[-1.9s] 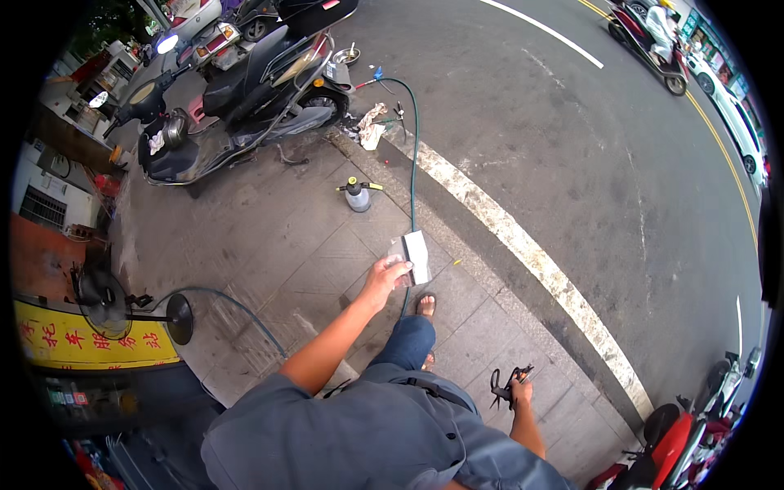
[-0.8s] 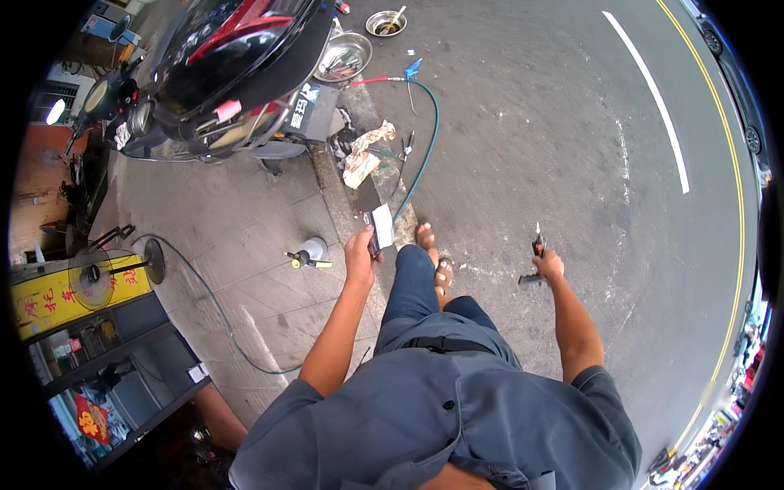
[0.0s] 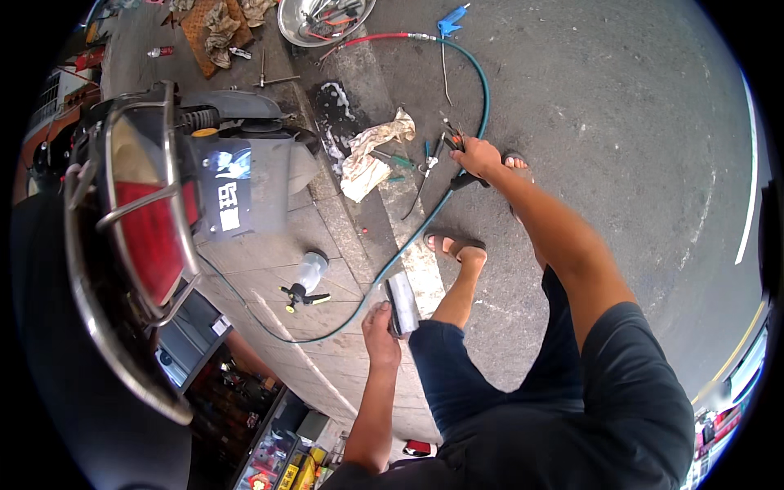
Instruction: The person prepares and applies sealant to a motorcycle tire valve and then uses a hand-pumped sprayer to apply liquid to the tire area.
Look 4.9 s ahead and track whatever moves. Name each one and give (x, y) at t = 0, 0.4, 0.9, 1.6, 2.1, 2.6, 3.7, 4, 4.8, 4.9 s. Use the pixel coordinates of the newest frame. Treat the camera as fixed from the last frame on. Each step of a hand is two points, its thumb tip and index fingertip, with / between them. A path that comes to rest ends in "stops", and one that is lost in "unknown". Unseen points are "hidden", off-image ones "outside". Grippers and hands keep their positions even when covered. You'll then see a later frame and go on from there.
clear packet of tire plug strips with white and teal card: (401, 303) (424, 217) (360, 190) (374, 177) (379, 173) (379, 176) (492, 143) stops
orange-handled needle-nose pliers: (454, 137) (445, 106) (437, 107) (437, 107) (437, 107) (437, 107) (437, 107) (437, 107) (436, 98) (435, 112)
tire plug insertion tool with black pistol grip: (466, 179) (472, 112) (450, 109) (420, 105) stops
left hand: (386, 304)/(391, 310) (410, 219)/(419, 225) (356, 200)/(366, 194) (377, 198)/(387, 191) (386, 190)/(389, 178) (385, 193)/(386, 189) (471, 172)/(455, 158) (383, 179)/(383, 171) (389, 190)/(383, 175) (378, 196)/(372, 182)
right hand: (452, 152)/(464, 147) (453, 107)/(459, 97) (380, 190)/(381, 171) (389, 194)/(400, 195) (396, 185)/(405, 186) (399, 191)/(390, 174) (388, 69)/(386, 61) (403, 174)/(404, 168) (453, 97)/(441, 87) (446, 110)/(443, 100)

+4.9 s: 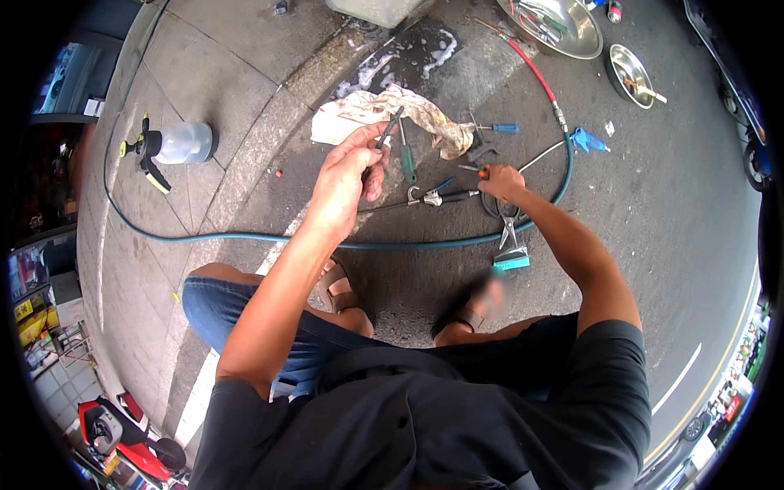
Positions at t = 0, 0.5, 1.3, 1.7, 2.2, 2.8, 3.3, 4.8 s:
orange-handled needle-nose pliers: (484, 173) (475, 112) (463, 142) (465, 152) (462, 151) (445, 148) (452, 147) (544, 112)
black tire plug strip: (388, 129) (424, 100) (427, 117) (425, 127) (419, 128) (418, 162) (423, 127) hidden
left hand: (379, 152)/(393, 132) (422, 109)/(433, 115) (429, 128)/(432, 131) (438, 141)/(441, 143) (429, 143)/(427, 156) (426, 140)/(427, 153) (434, 142)/(435, 149) (439, 156)/(432, 151)
right hand: (485, 184)/(491, 174) (483, 145)/(478, 125) (464, 168)/(472, 144) (468, 175)/(479, 159) (468, 175)/(481, 158) (459, 165)/(470, 157) (471, 173)/(482, 156) (484, 150)/(490, 138)

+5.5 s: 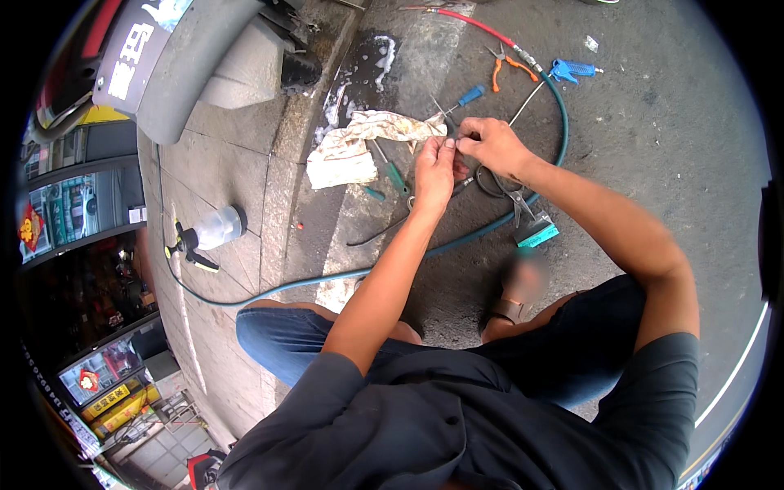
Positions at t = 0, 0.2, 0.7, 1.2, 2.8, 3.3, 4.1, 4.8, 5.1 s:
tire plug insertion tool with black pistol grip: (450, 127) (454, 130) (461, 135) (449, 156) (381, 288) (390, 290) (383, 276) (374, 260) (370, 275)
black tire plug strip: (454, 145) (481, 129) (487, 130) (505, 141) (361, 208) (377, 218) (373, 199) (370, 180) (381, 180)
left hand: (450, 140)/(455, 147) (474, 123)/(477, 129) (458, 135)/(444, 135) (457, 147)/(457, 148) (412, 258)/(433, 255) (417, 265)/(437, 264) (435, 271)/(453, 270) (356, 187)/(411, 215) (365, 194)/(402, 235)
right hand: (460, 145)/(465, 141) (488, 125)/(490, 125) (484, 134)/(485, 134) (504, 139)/(506, 132) (366, 218)/(375, 208) (377, 225)/(386, 216) (386, 249)/(395, 233) (379, 187)/(382, 178) (388, 188)/(393, 180)

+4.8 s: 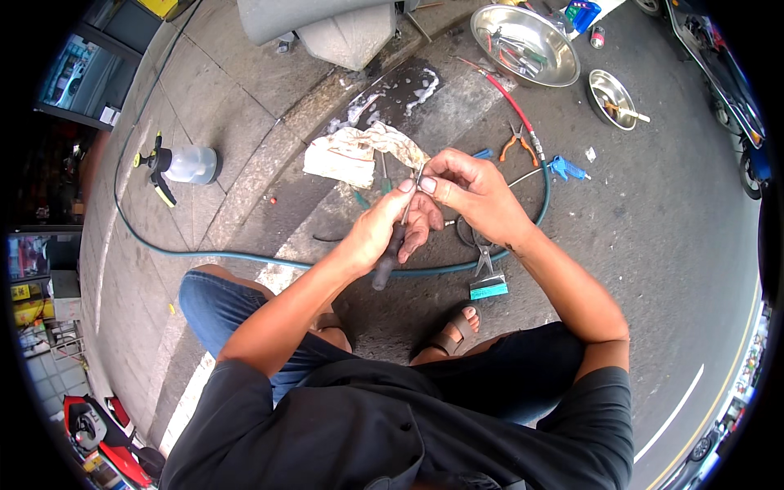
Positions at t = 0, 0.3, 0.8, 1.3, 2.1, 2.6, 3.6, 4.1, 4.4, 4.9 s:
tire plug insertion tool with black pistol grip: (393, 247) (390, 259) (377, 249) (377, 260) (395, 260) (391, 255) (383, 251) (374, 255) (366, 255) (345, 214)
black tire plug strip: (419, 179) (429, 183) (419, 190) (411, 192) (422, 194) (425, 198) (385, 157) (378, 158) (380, 154) (338, 121)
left hand: (408, 179)/(433, 222) (413, 188)/(428, 235) (414, 191)/(421, 182) (411, 198)/(408, 190) (413, 200)/(426, 198) (416, 199)/(420, 206) (401, 172)/(409, 176) (388, 169)/(394, 178) (389, 168)/(395, 179) (354, 137)/(358, 152)
right hand: (429, 187)/(428, 182) (435, 191)/(437, 188) (426, 202)/(434, 197) (419, 200)/(425, 197) (428, 202)/(434, 195) (430, 210)/(434, 196) (423, 179)/(430, 178) (405, 177)/(417, 180) (408, 182)/(416, 174) (409, 198)/(418, 192)

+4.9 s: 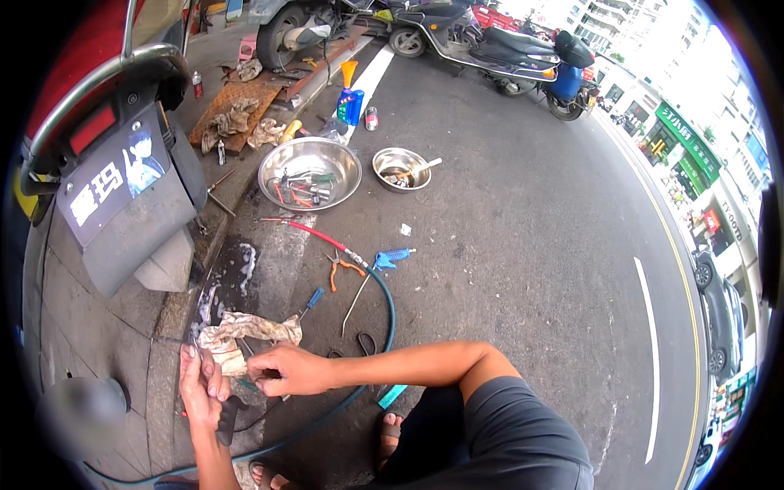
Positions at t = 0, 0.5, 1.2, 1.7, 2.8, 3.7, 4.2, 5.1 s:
tire plug insertion tool with black pistol grip: (228, 410) (251, 438) (246, 414) hidden (242, 355) (235, 357) (240, 369) (215, 352)
black tire plug strip: (184, 344) (220, 364) (229, 350) (234, 342) (270, 336) (255, 348) (208, 346) (179, 333)
left hand: (200, 352)/(209, 361) (228, 371)/(239, 362) (243, 371)/(242, 363) (249, 363)/(242, 357) (269, 346)/(268, 348) (254, 355)/(254, 355) (209, 346)/(220, 347) (176, 343)/(186, 336)
right hand: (260, 378)/(264, 370) (245, 380)/(258, 368) (254, 381)/(255, 369) (243, 356)/(252, 352) (271, 349)/(280, 353) (256, 359)/(275, 368) (253, 351)/(268, 370) (199, 360)/(201, 348)

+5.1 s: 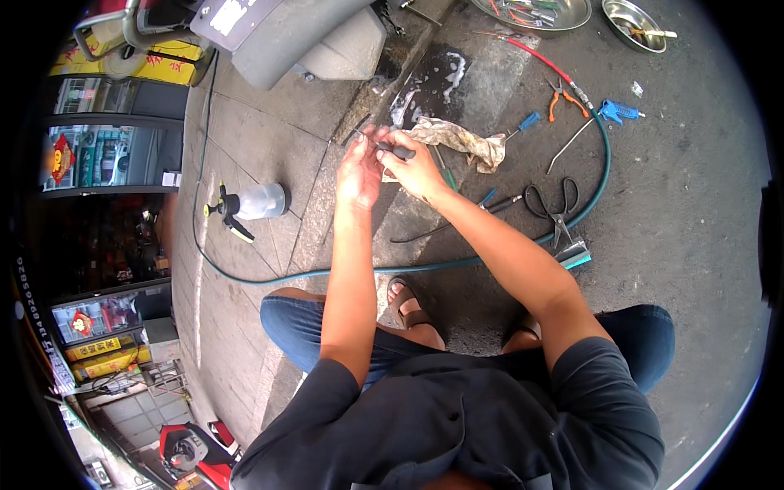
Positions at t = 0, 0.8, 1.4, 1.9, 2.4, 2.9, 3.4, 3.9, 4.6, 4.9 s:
tire plug insertion tool with black pistol grip: (398, 151) (390, 163) (390, 150) (399, 158) (395, 106) (390, 108) (394, 109) (396, 108) (428, 113) (412, 119)
black tire plug strip: (358, 127) (326, 155) (326, 146) (352, 135) (367, 82) (377, 80) (377, 82) (377, 84) (387, 89) (391, 92)
left hand: (352, 138)/(366, 131) (320, 153)/(319, 141) (321, 145)/(339, 145) (344, 124)/(357, 129) (348, 86)/(352, 89) (330, 69)/(325, 66) (330, 61)/(330, 54) (324, 64)/(328, 56) (343, 42)/(355, 27) (370, 56)/(357, 42)
right hand: (376, 156)/(381, 145) (365, 161)/(365, 151) (362, 154)/(364, 158) (373, 145)/(375, 155) (393, 92)/(393, 96) (379, 97)/(383, 96) (383, 99)/(386, 97) (385, 100)/(389, 97) (403, 102)/(406, 100) (393, 106)/(396, 105)

